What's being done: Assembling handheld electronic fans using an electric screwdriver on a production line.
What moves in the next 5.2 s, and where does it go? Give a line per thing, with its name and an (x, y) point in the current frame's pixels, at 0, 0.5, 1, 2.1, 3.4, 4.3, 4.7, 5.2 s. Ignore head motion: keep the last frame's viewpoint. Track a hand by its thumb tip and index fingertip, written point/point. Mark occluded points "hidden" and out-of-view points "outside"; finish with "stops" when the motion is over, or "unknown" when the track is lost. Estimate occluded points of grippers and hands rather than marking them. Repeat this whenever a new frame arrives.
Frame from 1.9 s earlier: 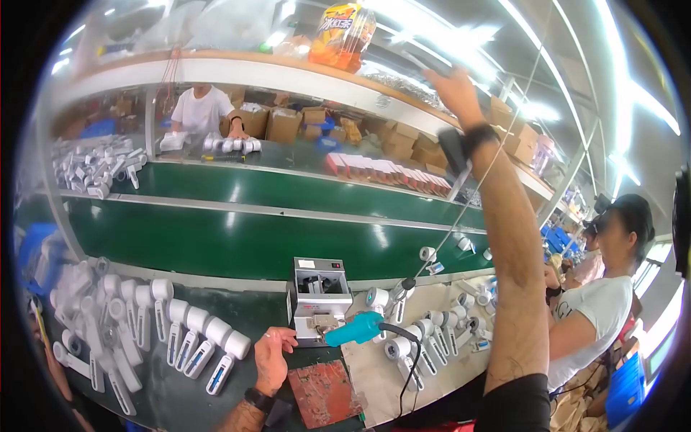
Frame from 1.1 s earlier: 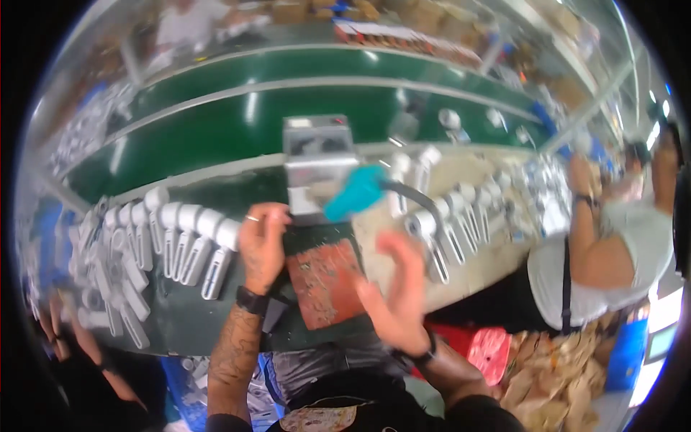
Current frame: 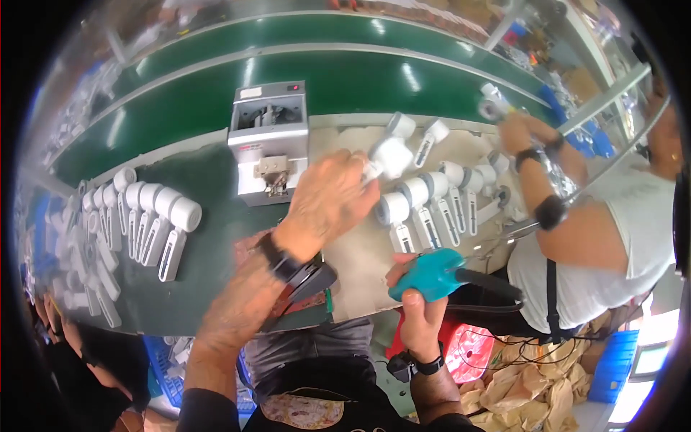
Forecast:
teal electric screwdriver: (430, 275) (377, 238) (268, 117) (345, 176) (330, 214) (332, 214) (349, 199) (276, 122)
white handheld fan: (378, 166) (298, 247) (277, 239) (272, 238) (272, 238) (272, 238) (272, 238) (281, 239)
left hand: (364, 186)/(356, 162) (303, 253)/(304, 233) (295, 259)/(297, 225) (271, 199)/(276, 190) (297, 255)/(290, 246) (277, 240)/(275, 234) (266, 184)/(259, 178) (292, 258)/(289, 237)
right hand: (402, 289)/(401, 258) (441, 253)/(372, 225) (249, 127)/(254, 131) (331, 180)/(321, 158) (421, 200)/(341, 179) (424, 213)/(337, 184) (395, 180)/(348, 144) (257, 122)/(262, 131)

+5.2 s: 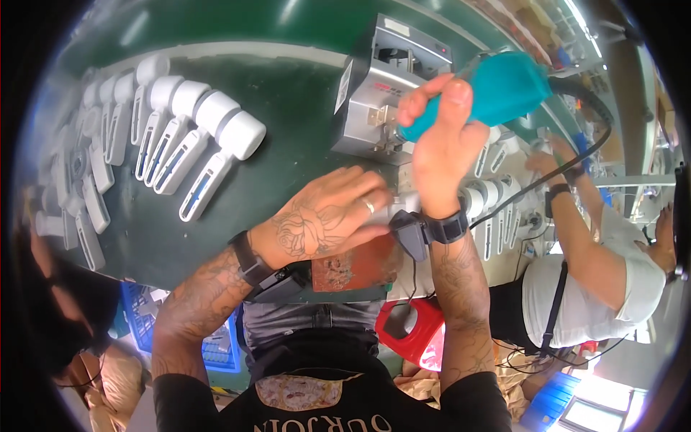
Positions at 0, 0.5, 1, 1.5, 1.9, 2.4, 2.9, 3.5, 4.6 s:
teal electric screwdriver: (480, 97) (511, 177) (493, 178) (506, 146) (474, 98) (507, 212) (499, 202) (511, 322) (490, 292)
white handheld fan: (387, 210) (387, 210) (388, 211) (389, 211) (387, 211) (389, 210) (390, 211) (332, 162) (62, 149)
left hand: (375, 229)/(384, 206) (376, 226)/(383, 197) (375, 224)/(385, 199) (374, 223)/(381, 198) (374, 225)/(382, 198) (375, 218)/(381, 197) (377, 219)/(383, 193) (297, 176)/(317, 196) (69, 166)/(63, 168)
right hand: (451, 79)/(419, 82) (506, 182)/(458, 138) (473, 175)/(441, 164) (487, 126)/(447, 118) (448, 92)/(418, 98) (502, 220)/(456, 174) (464, 203)/(441, 190) (515, 348)/(490, 296) (496, 315)/(460, 263)

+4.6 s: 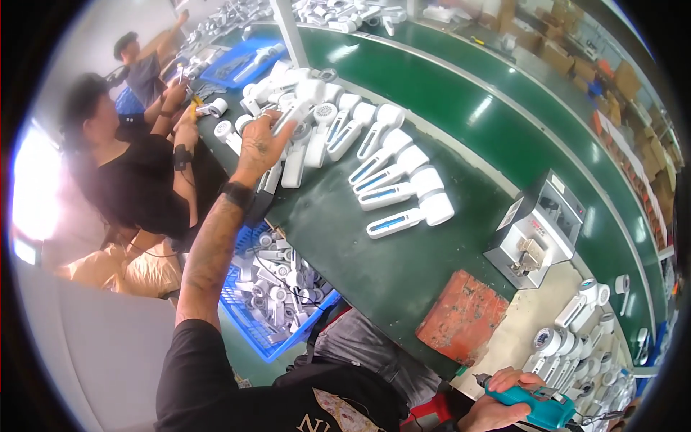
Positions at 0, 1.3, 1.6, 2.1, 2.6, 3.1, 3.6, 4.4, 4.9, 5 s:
teal electric screwdriver: (529, 402) outside (532, 420) (560, 392) (562, 341) (563, 345) (584, 344) (586, 291) (574, 309) (574, 309)
white handheld fan: (542, 351) (542, 351) (521, 330) (501, 326) (488, 322) (490, 323) (501, 319) (501, 311) stops
left hand: (291, 123)/(282, 119) (517, 382)/(534, 365) (499, 336)/(519, 322) (481, 331)/(496, 315) (480, 330)/(488, 315) (480, 331)/(482, 314) (486, 326)/(501, 308) stops
right hand: (525, 418)/(522, 373) outside/(516, 415) (517, 427)/(521, 384) (555, 417)/(553, 350) (563, 350)/(546, 302) (558, 352)/(542, 302) (595, 354)/(570, 306) (579, 281)/(558, 265) (564, 304)/(549, 290) (561, 303)/(545, 292)

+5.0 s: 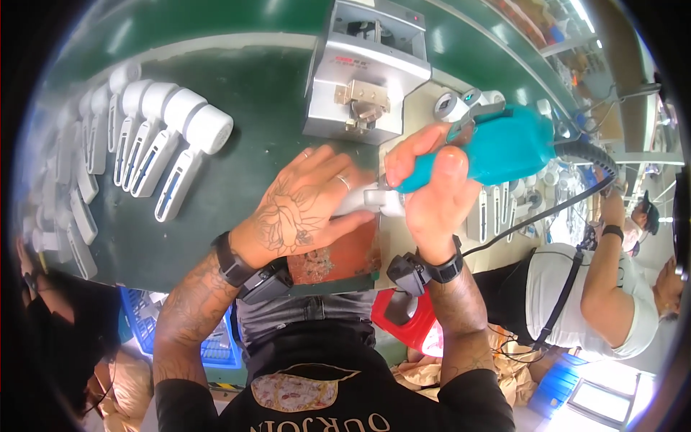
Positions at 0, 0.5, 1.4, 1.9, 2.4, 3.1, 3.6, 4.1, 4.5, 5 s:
teal electric screwdriver: (480, 151) (495, 108) (492, 194) (483, 196) (503, 235) (508, 305) (501, 298) (499, 297) (499, 275) (508, 248)
white handheld fan: (369, 200) (368, 199) (365, 196) (363, 202) (378, 222) (105, 168) (104, 189) stops
white handheld fan: (449, 109) (449, 109) (449, 109) (449, 109) (449, 109) (449, 109) (458, 115) (454, 169) (373, 226) (375, 220)
left hand: (361, 215)/(361, 182) (358, 212)/(364, 181) (355, 207)/(366, 179) (356, 212)/(365, 185) (361, 229)/(376, 207) (111, 202)/(95, 186) (465, 162)/(463, 135) (443, 186)/(444, 164) (362, 238)/(371, 215) (360, 243)/(366, 213)
right hand: (453, 154)/(416, 141) (467, 88)/(421, 81) (494, 212)/(434, 154) (467, 200)/(423, 180) (519, 238)/(469, 206) (503, 331)/(465, 271) (491, 328)/(458, 269) (482, 321)/(454, 262) (495, 304)/(448, 238) (513, 277)/(453, 193)

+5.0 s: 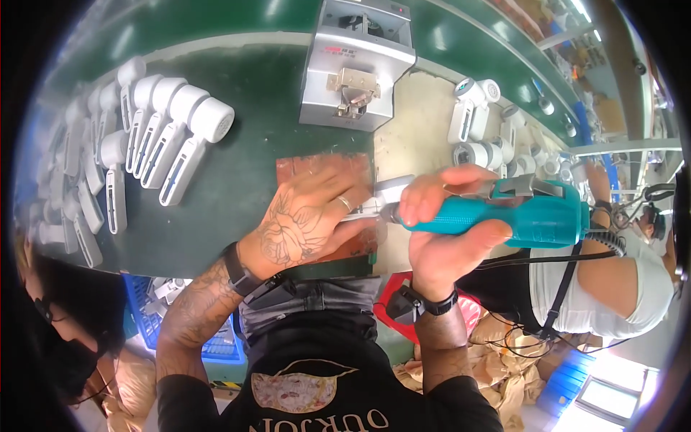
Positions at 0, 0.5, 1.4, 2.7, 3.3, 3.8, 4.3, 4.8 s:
teal electric screwdriver: (499, 214) (490, 208) (499, 200) (474, 131) (458, 117) (437, 44) (491, 171) (474, 164)
white handheld fan: (373, 204) (365, 214) (368, 208) (360, 182) (354, 181) (355, 184) (362, 179) (362, 183)
left hand: (358, 225)/(362, 196) (355, 228)/(358, 201) (363, 220)/(368, 197) (359, 200)/(361, 169) (358, 198)/(361, 169) (351, 192)/(364, 168) stops
right hand: (505, 239)/(442, 166) (487, 231)/(415, 156) (514, 223)/(435, 146) (462, 134)/(418, 110) (431, 116)/(404, 117) (395, 37)/(377, 48) (481, 189)/(426, 141) (447, 169)/(414, 157)

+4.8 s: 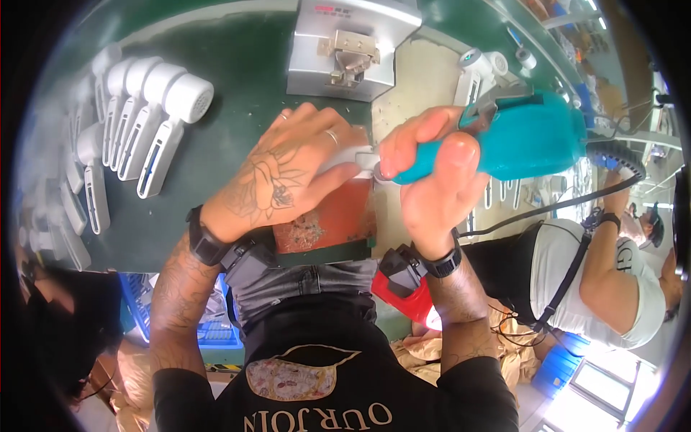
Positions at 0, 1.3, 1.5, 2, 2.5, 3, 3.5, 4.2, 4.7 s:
teal electric screwdriver: (494, 143) (518, 290) (520, 301) (529, 307) (514, 234) (514, 168) (516, 162) (543, 130) outside
white handheld fan: hidden (490, 190) (490, 190) (475, 197) (391, 171) (361, 183) (365, 184) (375, 180) (348, 169)
left hand: (347, 169)/(359, 141) (281, 136)/(282, 96) (434, 213)/(452, 179) (448, 232)/(463, 205) (361, 186)/(369, 158) (360, 197)/(362, 163) (357, 199)/(352, 172) (360, 185)/(358, 156) (358, 191)/(361, 146)
right hand: (466, 148)/(421, 130) (503, 320)/(466, 254) (506, 328)/(473, 263) (518, 331)/(484, 273) (518, 249)/(469, 191) (529, 195)/(441, 112) (522, 182)/(430, 98) (567, 130)/(451, 49) outside

